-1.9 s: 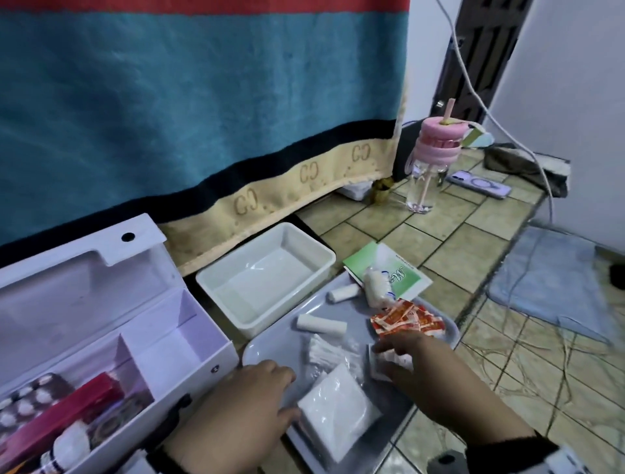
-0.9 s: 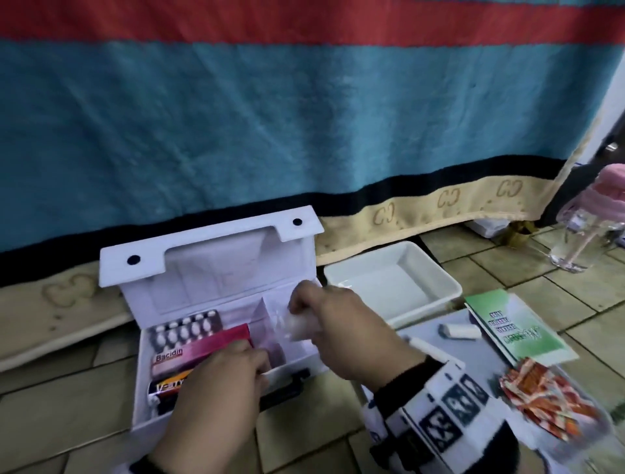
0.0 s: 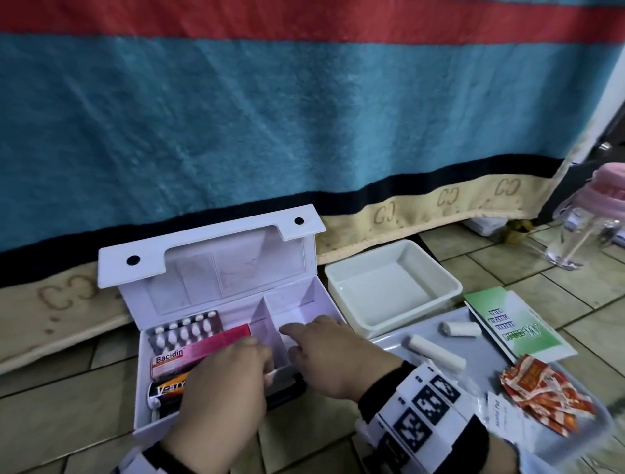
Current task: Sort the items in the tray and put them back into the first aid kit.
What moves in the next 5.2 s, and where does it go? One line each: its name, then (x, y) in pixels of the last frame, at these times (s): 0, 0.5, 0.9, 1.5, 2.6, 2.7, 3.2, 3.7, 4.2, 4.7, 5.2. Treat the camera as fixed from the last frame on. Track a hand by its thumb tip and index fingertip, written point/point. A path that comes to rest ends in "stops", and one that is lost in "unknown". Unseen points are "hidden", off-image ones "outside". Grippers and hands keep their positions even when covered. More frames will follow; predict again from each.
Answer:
white gauze pad packet: (465, 449) (465, 449) (455, 452) (303, 303) (281, 317) (280, 317) (295, 323) stops
left hand: (271, 367)/(271, 371) (273, 373)/(265, 385) (273, 378)/(270, 389) (261, 371)/(268, 369) (268, 367)/(269, 361) (268, 366)/(269, 361) (268, 368)/(270, 369) (271, 371)/(268, 371) (275, 368)/(266, 378) stops
right hand: (295, 352)/(287, 339) (449, 402)/(428, 350) (451, 459)/(440, 419) (329, 278)/(299, 268) (299, 328)/(295, 318) (297, 326)/(294, 317) (329, 296)/(301, 281) (448, 375)/(440, 358) (429, 460)/(440, 409) (432, 458)/(444, 413) (431, 450)/(437, 405)

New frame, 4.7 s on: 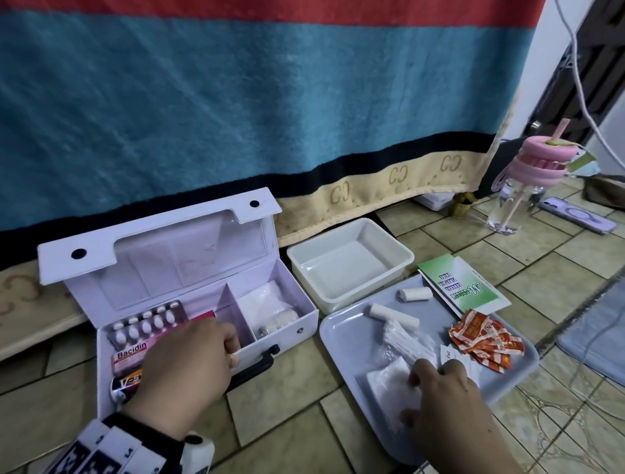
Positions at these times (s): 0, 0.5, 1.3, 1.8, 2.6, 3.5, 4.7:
white gauze pad packet: (393, 392) (391, 393) (375, 387) (265, 278) (254, 294) stops
long white gauze roll: (394, 316) (394, 316) (394, 316) (394, 316) (394, 316) (391, 316) (344, 279)
left hand: (241, 347)/(234, 356) (241, 347)/(231, 358) (241, 346)/(232, 355) (234, 349)/(235, 345) (236, 348)/(236, 347) (237, 350)/(232, 357) (247, 351)/(244, 345)
right hand: (391, 407)/(401, 368) (391, 400)/(395, 362) (372, 393)/(375, 374) (295, 262)/(271, 257) (257, 318)/(255, 317) (400, 326)/(398, 315) (340, 278)/(346, 283)

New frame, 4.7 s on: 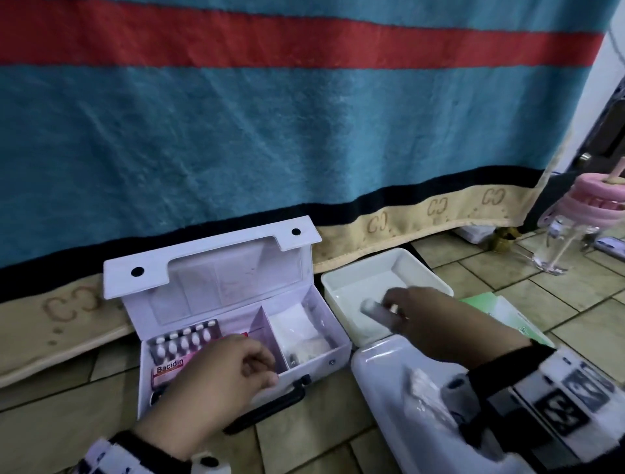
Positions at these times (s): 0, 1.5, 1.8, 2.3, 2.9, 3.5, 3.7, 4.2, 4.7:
long white gauze roll: (382, 314) (306, 334) (306, 334) (306, 334) (306, 334) hidden hidden hidden hidden
short white gauze roll: hidden (351, 313) (295, 343) (299, 343) (299, 343) (299, 343) (299, 343) hidden hidden
clear bag of cotton swabs: (430, 398) (430, 398) (430, 398) (430, 398) (408, 346) (287, 312) (285, 319) (294, 321) (294, 321)
left hand: (280, 380)/(279, 374) (285, 357)/(298, 322) (276, 354)/(296, 317) (289, 343)/(300, 312) (288, 348)/(295, 321) (275, 370)/(273, 361) (269, 368)/(271, 361) (298, 352)/(306, 339) (421, 402)/(434, 386)
right hand: (378, 312)/(382, 318) (340, 317)/(351, 324) (312, 335)/(300, 335) (406, 334)/(395, 316) (407, 365)/(408, 349) (301, 292)/(282, 281) (308, 300)/(289, 301) (346, 304)/(322, 287) (510, 449)/(504, 430)

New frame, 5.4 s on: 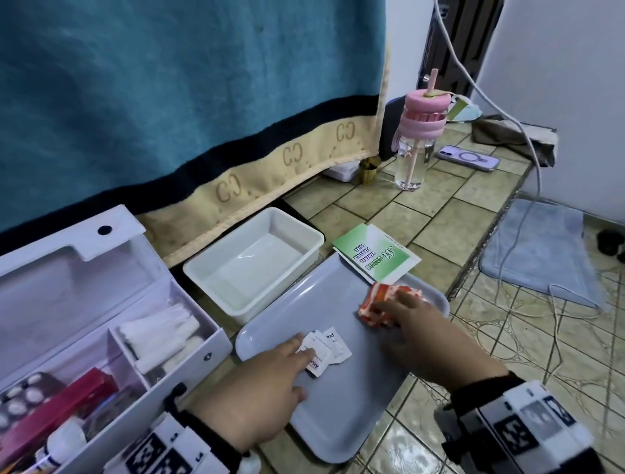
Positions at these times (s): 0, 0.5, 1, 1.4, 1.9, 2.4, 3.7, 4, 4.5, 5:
white alcohol pad sachets: (324, 350) (311, 364) stops
green first aid guide booklet: (372, 253) (369, 251) (369, 238) (207, 255) (13, 246) outside outside outside outside outside
white printed card: hidden hidden (360, 267) (151, 317) outside (21, 395) (6, 391) outside outside (55, 251)
bunch of orange plasters: (388, 303) (338, 324) stops
left hand: (312, 375)/(325, 329) (299, 362)/(313, 316) (296, 348)/(290, 309) (158, 306)/(164, 299) outside outside outside outside outside outside
right hand: (380, 333)/(369, 300) (377, 249)/(388, 228) (386, 232)/(395, 230) (234, 259)/(227, 258) (44, 253)/(20, 253) outside outside outside outside (64, 208)/(59, 212)

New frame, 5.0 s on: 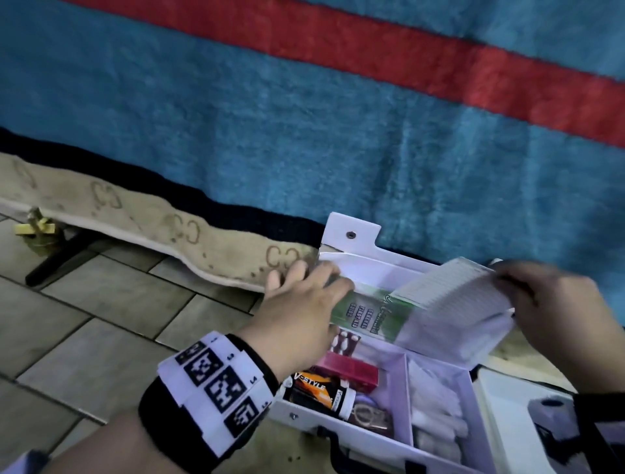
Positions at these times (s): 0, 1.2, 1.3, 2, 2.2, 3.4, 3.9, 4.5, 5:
white printed card: (454, 296) (428, 321) stops
orange plaster strip: hidden hidden hidden outside outside (430, 338) (411, 306) (394, 314) (398, 314)
left hand: (341, 316)/(360, 278) outside/(444, 459) outside/(434, 462) outside/(460, 468) outside/(468, 465) (331, 411)/(337, 437) (337, 407)/(343, 427) (336, 405)/(329, 420) (334, 400)/(323, 414)
right hand: (501, 286)/(491, 283) outside outside outside outside (444, 333)/(452, 339) (421, 295)/(411, 293) (409, 311)/(393, 302) (406, 305)/(399, 281)

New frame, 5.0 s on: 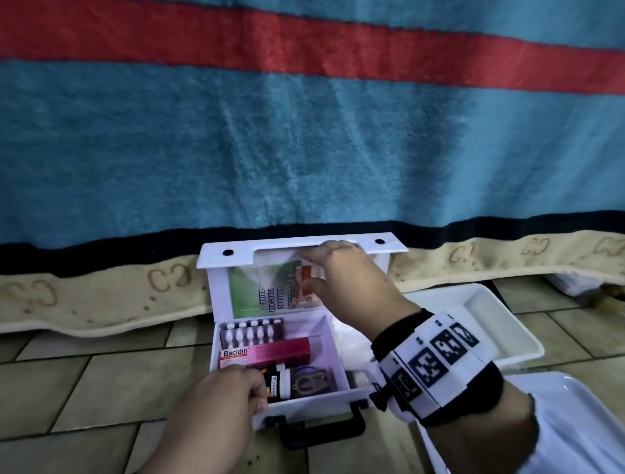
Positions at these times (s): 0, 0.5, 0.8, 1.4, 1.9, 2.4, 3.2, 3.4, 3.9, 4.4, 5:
orange plaster strip: hidden hidden (553, 451) (570, 461) outside (380, 317) (329, 271) (330, 279) stops
left hand: (270, 388)/(260, 407) (324, 401)/(320, 406) (305, 394)/(320, 401) (317, 401)/(320, 410) (319, 399)/(322, 407) (315, 390)/(319, 396) (311, 386)/(315, 397) (315, 386)/(321, 393) (310, 385)/(316, 397) (312, 393)/(318, 400) (314, 410)/(331, 419)
right hand: (304, 273)/(293, 254) (557, 439)/(544, 414) (559, 460)/(540, 443) (595, 465)/(562, 445) (603, 470)/(608, 472) (387, 320)/(390, 320) (319, 254)/(316, 255) (323, 254)/(330, 273) (326, 258)/(321, 259) (590, 420)/(583, 412) outside/(586, 458)

